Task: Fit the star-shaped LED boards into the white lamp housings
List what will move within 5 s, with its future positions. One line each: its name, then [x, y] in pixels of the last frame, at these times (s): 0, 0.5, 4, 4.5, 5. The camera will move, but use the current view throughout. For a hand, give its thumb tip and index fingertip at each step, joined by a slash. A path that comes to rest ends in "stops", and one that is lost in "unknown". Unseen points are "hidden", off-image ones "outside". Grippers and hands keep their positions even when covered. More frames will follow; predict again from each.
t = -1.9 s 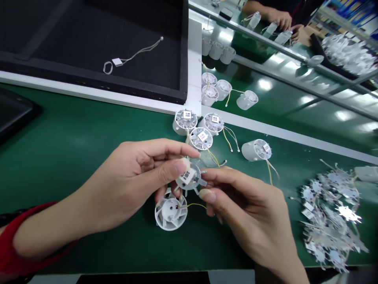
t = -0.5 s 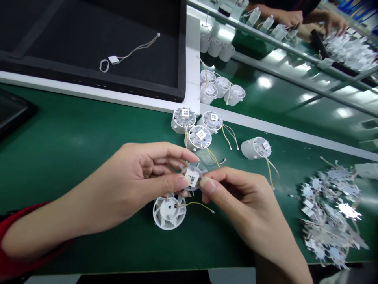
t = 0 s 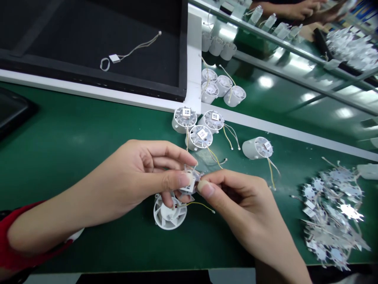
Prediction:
star-shaped LED board with QR label: [190, 181] [186, 192] [171, 210] hidden hidden
white lamp housing with LED board: [258, 148] [258, 148] [258, 148] [275, 145] [246, 155]
left hand: [197, 176]/[196, 169] [193, 183]/[195, 177] unknown
right hand: [192, 184]/[191, 202] [187, 198]/[202, 214] [193, 200]/[194, 211] [253, 150]/[252, 144] [234, 161]/[227, 142]

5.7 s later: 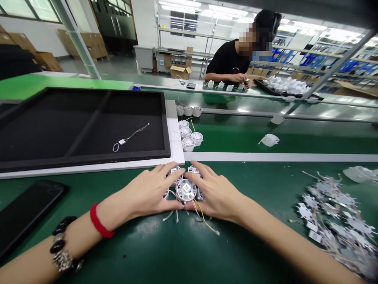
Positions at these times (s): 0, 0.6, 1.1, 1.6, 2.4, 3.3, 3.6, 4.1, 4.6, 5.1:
bunch of white lamp housings with LED boards: [185, 183] [198, 136] [209, 98] [202, 92] [235, 98] stops
trio of white lamp housings: [188, 110] [188, 110] [188, 110] [188, 110] [189, 110] [195, 204] stops
pair of white lamp housings: [185, 129] [185, 129] [185, 129] [185, 129] [185, 129] [185, 129] [185, 129] [185, 121] [184, 119] [170, 133]

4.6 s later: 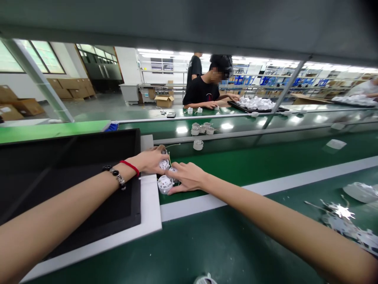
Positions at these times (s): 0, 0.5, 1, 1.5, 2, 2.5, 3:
pair of white lamp housings: [163, 159] [132, 198] outside outside stops
cluster of three white lamp housings: [169, 181] [168, 182] [186, 237] [201, 246] stops
white lamp housing: [198, 144] [198, 144] [198, 144] [170, 149] [186, 191] outside hidden
left hand: [165, 169]/[167, 160] [131, 221]/[138, 199] outside outside/[130, 255] outside unknown
right hand: [168, 195]/[165, 172] [162, 198]/[163, 175] [177, 271]/[172, 219] [163, 155]/[166, 145] [176, 198]/[174, 175] outside outside

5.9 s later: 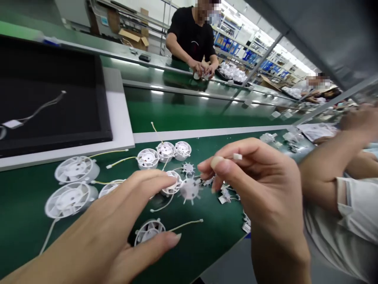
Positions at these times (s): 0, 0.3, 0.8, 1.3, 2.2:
star-shaped LED board: [190, 189] [159, 218] [164, 187] [162, 188] [161, 194]
right hand: [208, 159]/[214, 166] [194, 159]/[201, 168] [184, 175]/[180, 175] [169, 201]/[162, 205] [160, 218]/[155, 188]

